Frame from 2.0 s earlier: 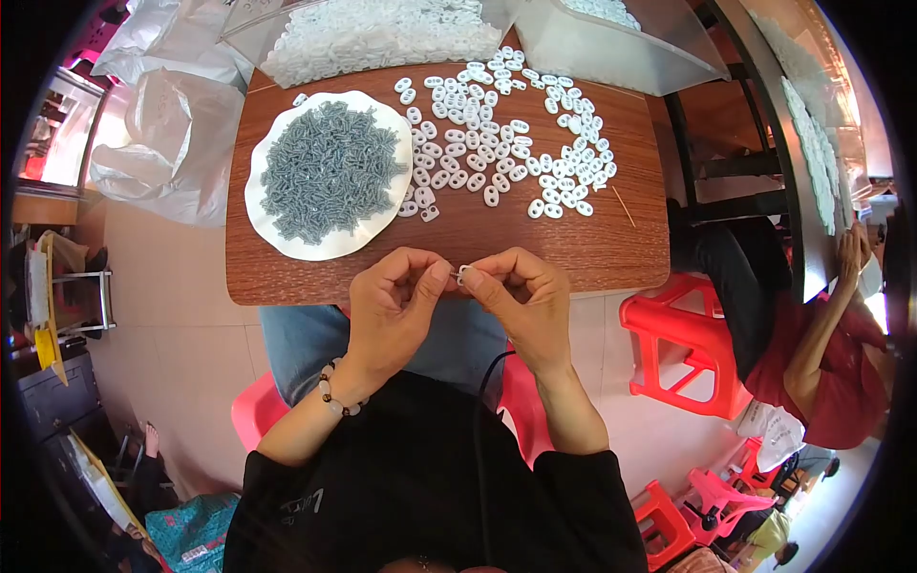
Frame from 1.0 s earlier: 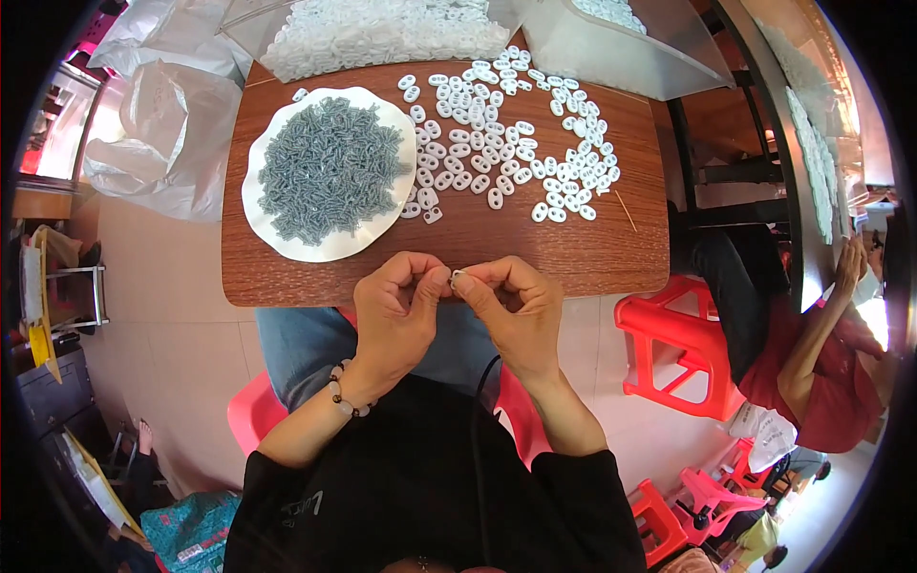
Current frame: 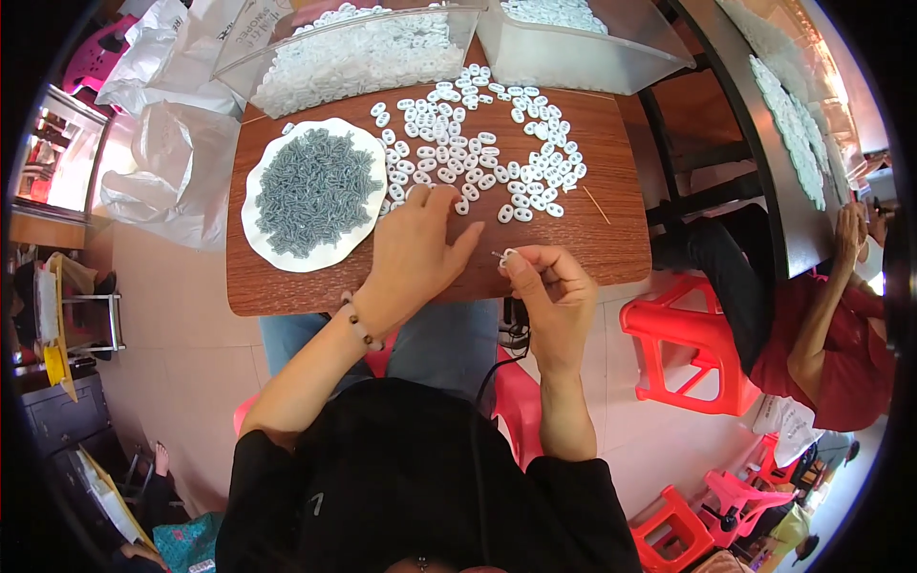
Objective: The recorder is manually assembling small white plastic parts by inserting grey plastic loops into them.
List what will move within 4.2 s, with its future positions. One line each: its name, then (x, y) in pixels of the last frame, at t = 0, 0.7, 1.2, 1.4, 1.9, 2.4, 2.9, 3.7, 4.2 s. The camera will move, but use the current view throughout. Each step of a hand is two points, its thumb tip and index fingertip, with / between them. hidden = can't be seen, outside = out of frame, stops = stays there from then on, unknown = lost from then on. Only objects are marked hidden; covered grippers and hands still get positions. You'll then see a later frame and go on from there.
small white plastic insert: (507, 259) (497, 264) (450, 297) (431, 310) (440, 299) stops
small grey plastic loop: (496, 255) (488, 258) (440, 298) (421, 308) (429, 297) stops
white oval two-hole plastic shell: hidden (445, 255) (444, 285) (433, 289) (409, 285) (417, 293) stops
left hand: (470, 224)/(453, 205) (434, 242)/(443, 240) (432, 291)/(441, 276) (418, 291)/(433, 269) (390, 287)/(409, 272) (399, 294)/(418, 278) (402, 296)/(419, 279) stops
right hand: (514, 260)/(513, 257) (505, 262)/(502, 260) (462, 292)/(455, 297) (441, 306)/(437, 306) (446, 296)/(446, 299) stops

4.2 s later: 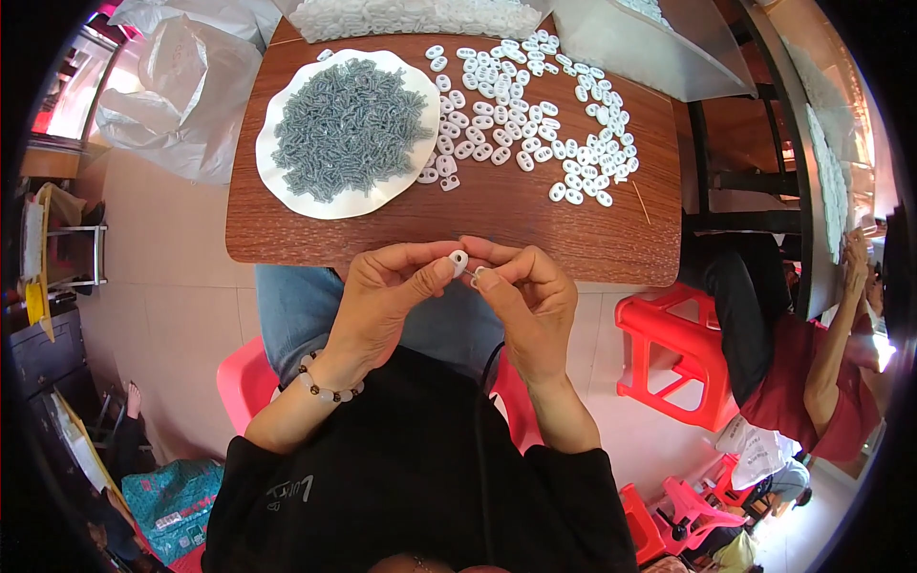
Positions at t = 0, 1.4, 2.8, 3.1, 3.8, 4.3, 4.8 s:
small white plastic insert: (479, 276) (466, 312) (458, 338) (461, 332) (473, 300) (481, 279) (526, 246)
white oval two-hole plastic shell: (457, 262) (456, 302) (457, 331) (459, 329) (457, 320) (476, 275) (523, 241)
left hand: (444, 269)/(454, 246) (446, 307)/(457, 290) (444, 335)/(454, 326) (443, 335)/(453, 327) (445, 329)/(456, 321) (465, 268)/(480, 278) (511, 238)/(522, 243)
right hand: (488, 275)/(491, 281) (469, 312)/(463, 272) (448, 370)/(431, 308) (443, 368)/(433, 308) (441, 341)/(435, 305) (490, 292)/(461, 242) (534, 255)/(509, 206)

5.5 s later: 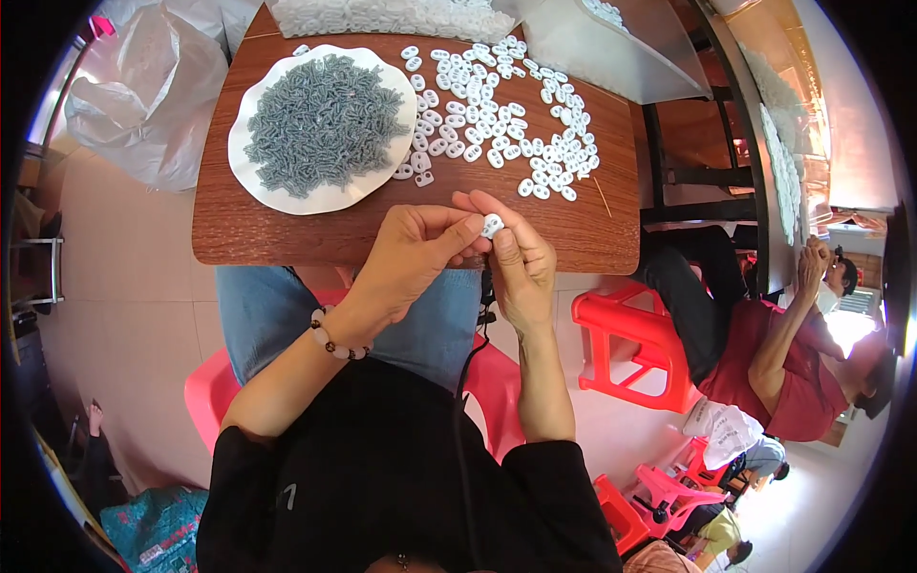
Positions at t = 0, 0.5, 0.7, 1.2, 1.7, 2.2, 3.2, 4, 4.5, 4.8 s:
left hand: (479, 221)/(488, 232) (478, 219)/(486, 234) (477, 216)/(482, 235) (470, 220)/(479, 233) (473, 213)/(482, 223) (467, 215)/(471, 225) (467, 220)/(476, 229) (438, 237)/(427, 257) (443, 237)/(435, 262) (445, 239)/(438, 263)
right hand: (504, 229)/(477, 196) (500, 228)/(476, 197) (498, 227)/(474, 196) (496, 227)/(474, 207) (497, 220)/(478, 188) (475, 233)/(471, 186) (477, 242)/(473, 197) (595, 81)/(592, 86) (531, 90)/(511, 53) (535, 99)/(510, 69)

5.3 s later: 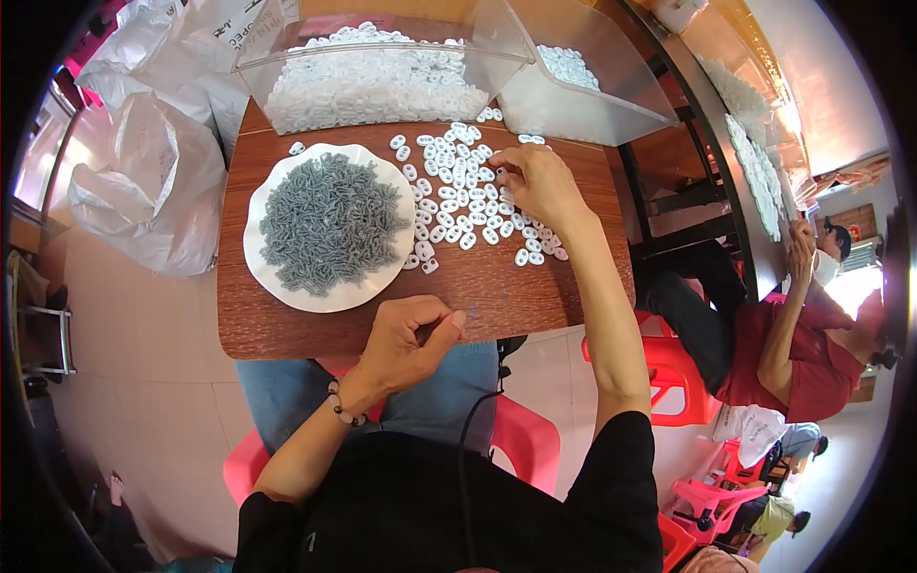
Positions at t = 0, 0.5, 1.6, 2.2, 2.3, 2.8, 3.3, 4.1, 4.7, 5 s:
small white plastic insert: hidden (508, 162) (477, 287) (441, 279) (436, 296) (444, 309) (451, 320) (456, 331) (448, 334) (444, 334)
left hand: (458, 318)/(453, 338) (451, 322)/(452, 334) (300, 213)/(298, 207) (374, 248)/(370, 258) (403, 280)/(399, 296) (431, 314)/(425, 323) (429, 312)/(430, 319) (439, 327)/(436, 331) stops
right hand: (508, 173)/(501, 163) (510, 188)/(513, 185) (476, 291)/(474, 277) (432, 288)/(428, 273) (428, 304)/(427, 290) (447, 328)/(450, 322) (455, 315)/(450, 295) (460, 321)/(461, 320) (453, 325)/(455, 324) (449, 324)/(452, 324)

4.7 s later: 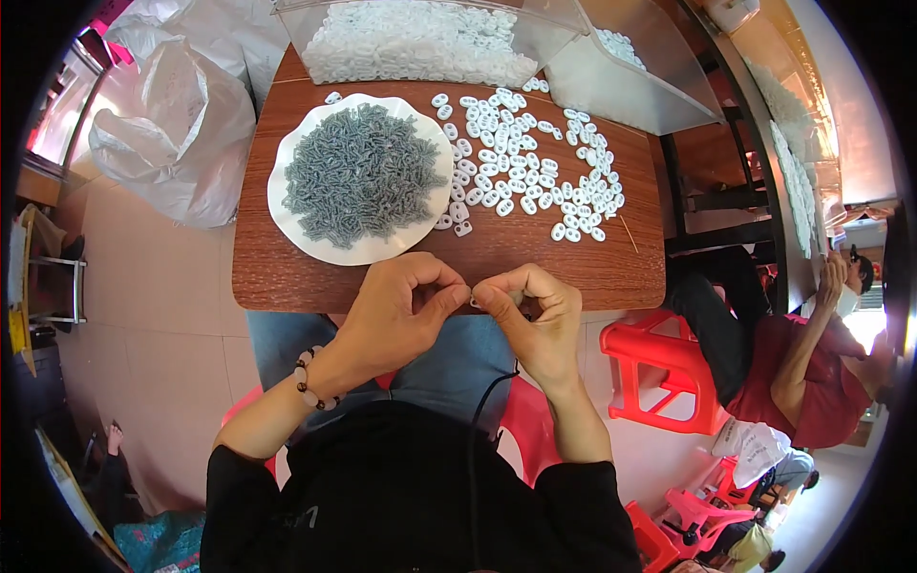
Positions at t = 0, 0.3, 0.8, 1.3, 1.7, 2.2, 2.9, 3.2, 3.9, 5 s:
small white plastic insert: (474, 301) (471, 301) (473, 283) (476, 291) (474, 291) (496, 278) (565, 261) (565, 262) (507, 299) (477, 311)
small grey plastic loop: hidden hidden hidden hidden (465, 287) (484, 275) (555, 255) (555, 256) (495, 296) (465, 307)
white oval two-hole plastic shell: hidden hidden hidden hidden hidden hidden hidden (510, 211) (456, 299) (453, 299)
left hand: (464, 295)/(458, 298) (460, 294)/(457, 296) (457, 280)/(454, 286) (459, 290)/(455, 294) (461, 287)/(457, 289) (454, 275)/(459, 273) (504, 212)/(497, 203) (517, 220)/(505, 210) (446, 303)/(461, 290) (437, 295)/(452, 294)
right hand: (481, 292)/(484, 292) (476, 291)/(480, 292) (489, 285)/(480, 280) (488, 290)/(481, 296) (484, 292)/(479, 297) (506, 278)/(500, 284) (577, 264)/(567, 268) (576, 263)/(567, 267) (521, 294)/(512, 305) (484, 311)/(482, 318)

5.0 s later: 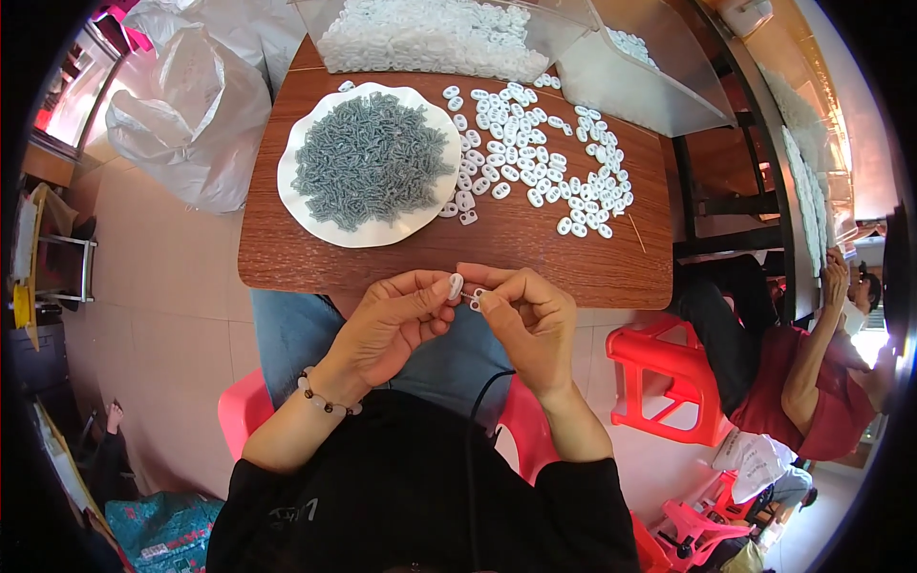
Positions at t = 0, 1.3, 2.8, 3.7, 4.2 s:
small white plastic insert: (479, 299) hidden (463, 307) (464, 323) (462, 323)
white oval two-hole plastic shell: (456, 286) (457, 286) (455, 298) (458, 312) (456, 314)
left hand: (439, 282)/(455, 282) (442, 283)/(456, 282) (435, 301)/(454, 289) (444, 318)/(461, 307) (439, 318)/(457, 313)

